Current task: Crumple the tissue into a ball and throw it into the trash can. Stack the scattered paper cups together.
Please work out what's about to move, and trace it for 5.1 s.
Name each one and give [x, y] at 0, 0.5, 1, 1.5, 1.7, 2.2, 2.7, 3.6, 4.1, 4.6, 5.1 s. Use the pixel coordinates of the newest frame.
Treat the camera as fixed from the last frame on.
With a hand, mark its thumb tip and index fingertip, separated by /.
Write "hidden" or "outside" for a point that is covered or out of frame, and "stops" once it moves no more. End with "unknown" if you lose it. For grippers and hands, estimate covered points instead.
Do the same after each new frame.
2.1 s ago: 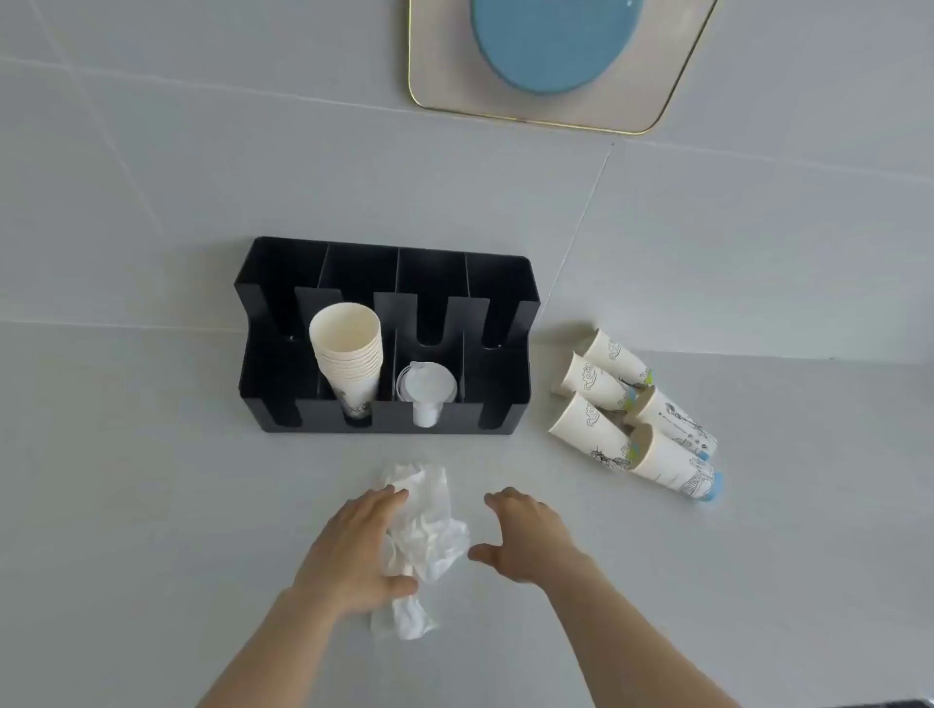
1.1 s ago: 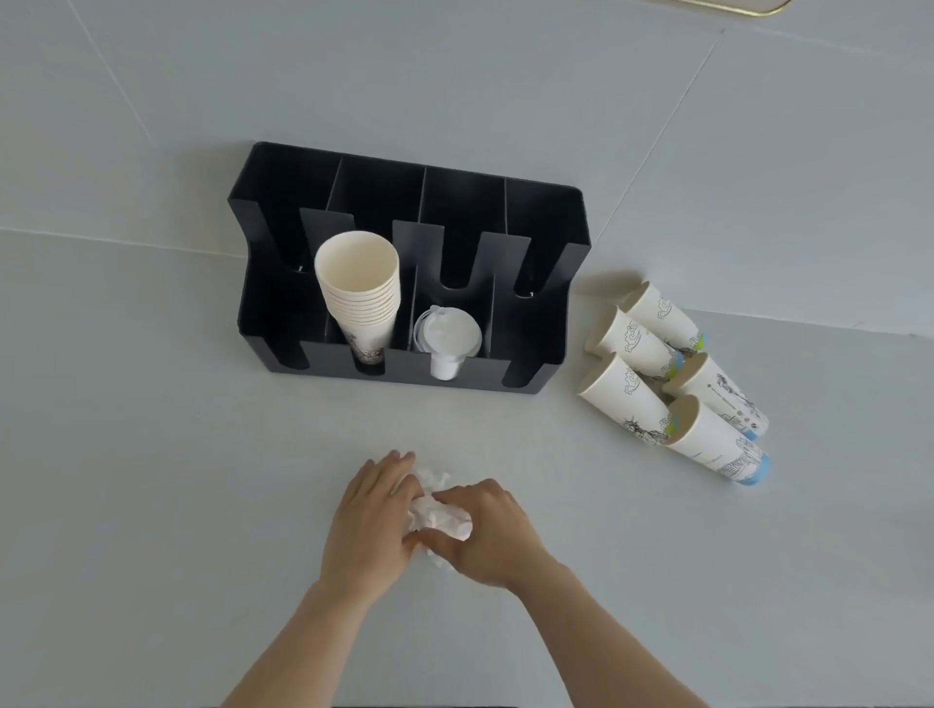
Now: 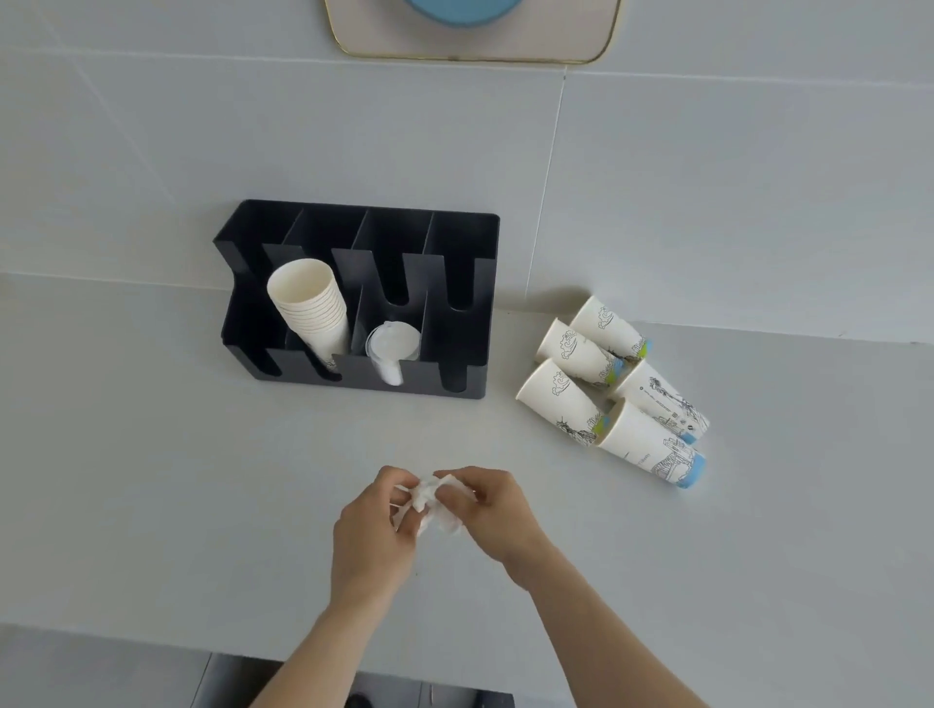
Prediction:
white tissue: [433, 501] [319, 519] [173, 637] outside outside outside [251, 675] [251, 675] hidden hidden hidden
printed white paper cup: [651, 445] [651, 445] [651, 445] [651, 445] [651, 445] [651, 445] [651, 445] [651, 445] [651, 445] [651, 445] [624, 450]
left hand: [421, 502]/[417, 491] [286, 531]/[281, 513] [79, 670]/[73, 641] outside outside outside outside outside [205, 461]/[193, 403] [518, 419]/[514, 358] [517, 457]/[553, 396]
right hand: [444, 486]/[430, 491] [287, 517]/[290, 516] [101, 640]/[72, 648] outside outside outside/[205, 694] outside/[181, 682] outside [310, 467]/[331, 411] [599, 443]/[609, 400] [621, 473]/[628, 422]

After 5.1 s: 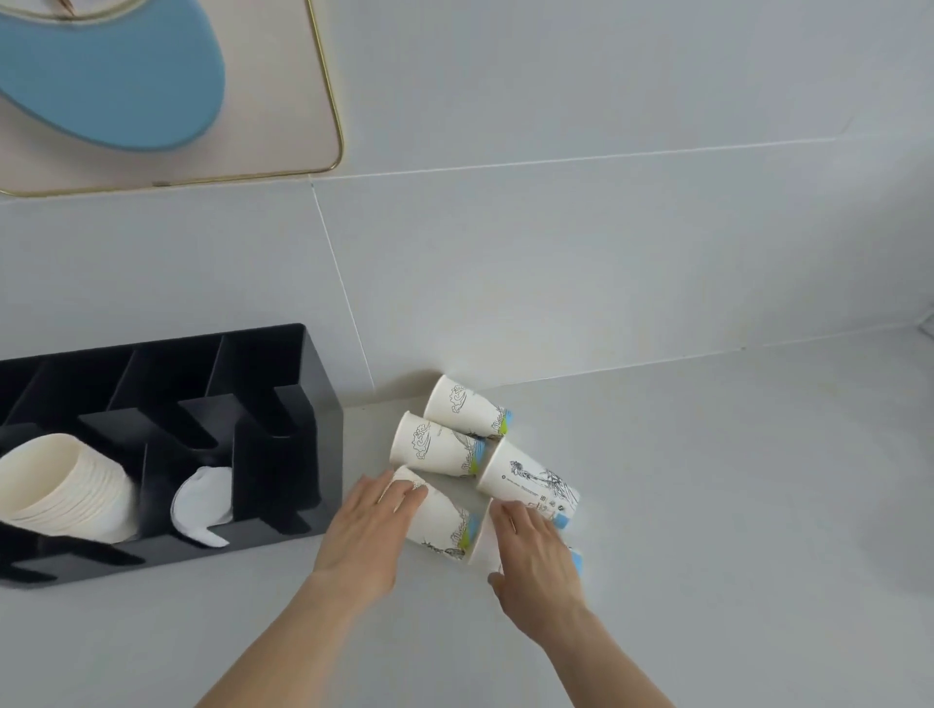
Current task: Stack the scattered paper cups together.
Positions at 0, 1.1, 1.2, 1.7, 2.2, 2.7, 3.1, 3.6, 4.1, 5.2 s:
printed white paper cup: [435, 518] [398, 609] [397, 606] [382, 594] [392, 633] [384, 643] [387, 637] [385, 641] [383, 636] hidden
printed white paper cup: [504, 546] [488, 584] [486, 586] [483, 579] [425, 539] [390, 616] [391, 611] [389, 615] hidden hidden
printed white paper cup: [528, 483] [528, 483] [528, 483] [528, 483] [528, 483] [528, 483] [480, 557] [433, 524] [378, 618] [388, 620]
printed white paper cup: [436, 447] [436, 447] [436, 447] [436, 447] [436, 447] [436, 447] [436, 447] [436, 447] [436, 447] [423, 490]
left hand: [371, 612]/[407, 516] [366, 640]/[391, 574] [353, 655]/[386, 563] [364, 645]/[363, 551] [414, 684]/[359, 550] [427, 688]/[362, 571] [416, 688]/[366, 580] [415, 686]/[365, 579] [414, 682]/[350, 573] [415, 682]/[362, 573]
right hand: [494, 591]/[494, 523] [472, 614]/[485, 530] [472, 617]/[485, 533] [468, 617]/[487, 530] [407, 611]/[442, 489] [384, 666]/[396, 565] [468, 596]/[474, 496] [417, 560]/[452, 464] [364, 679]/[386, 551] [422, 517]/[434, 467]

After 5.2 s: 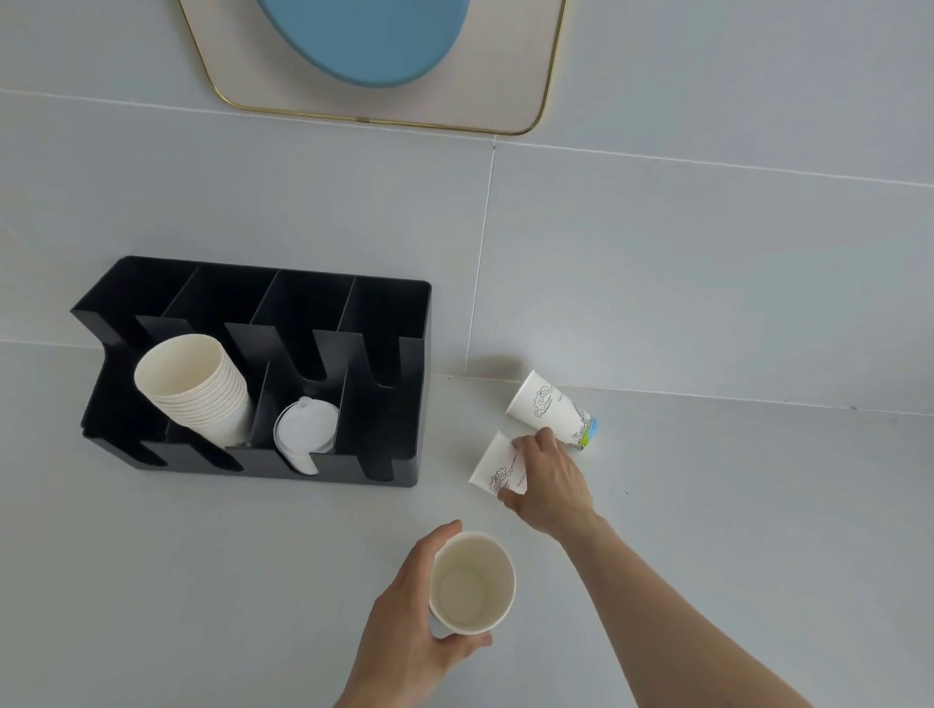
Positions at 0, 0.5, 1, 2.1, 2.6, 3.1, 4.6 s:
printed white paper cup: [471, 582] [468, 582] [453, 602] hidden hidden hidden hidden
printed white paper cup: [505, 469] [542, 489] [486, 547] [469, 572] [466, 567] [463, 577] hidden
printed white paper cup: [549, 409] [549, 409] [549, 409] [547, 407] [529, 430] [528, 473] [464, 571]
left hand: [497, 648]/[462, 532] [484, 648]/[460, 524] [475, 642]/[456, 541] [485, 641]/[453, 523] [487, 639]/[453, 521] [485, 639]/[452, 521] [426, 571]/[438, 566]
right hand: [502, 495]/[520, 449] [533, 526]/[579, 424] [490, 601]/[513, 474] [560, 438]/[572, 402] [526, 462]/[553, 427] [518, 525]/[538, 446] [509, 570]/[492, 574]

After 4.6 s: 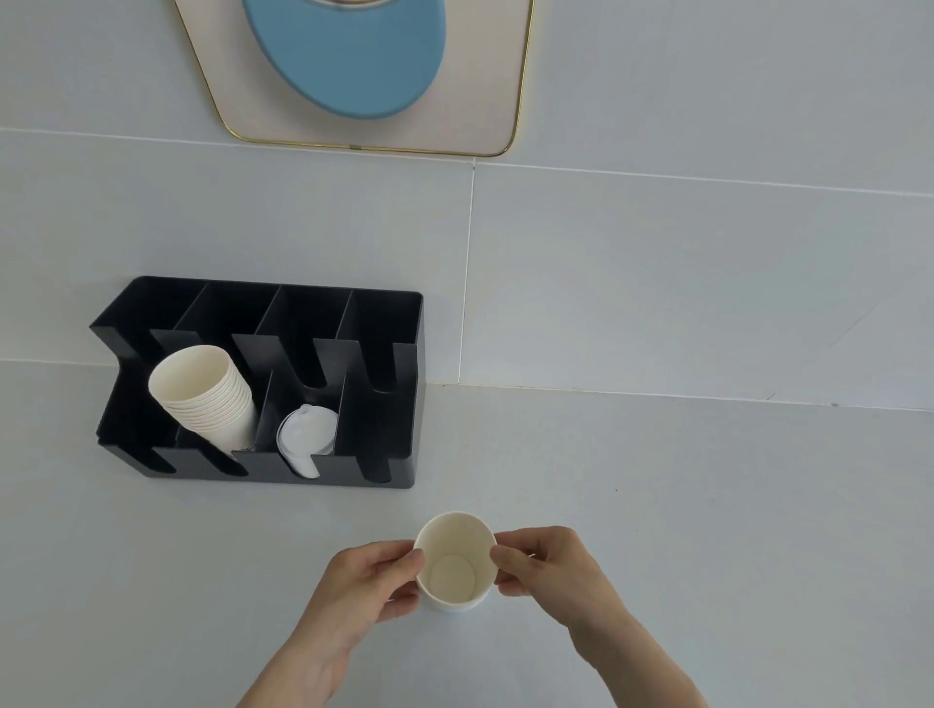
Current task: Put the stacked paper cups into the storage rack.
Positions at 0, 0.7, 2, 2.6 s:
printed white paper cup: [455, 591] [364, 487] [134, 364] hidden
printed white paper cup: [457, 559] [368, 431] [157, 315] [179, 355]
left hand: [420, 558]/[432, 554] [319, 422]/[338, 431] [97, 291]/[116, 305] [131, 353]/[136, 342]
right hand: [498, 557]/[483, 561] [417, 422]/[401, 434] [182, 306]/[184, 316] [214, 354]/[219, 357]

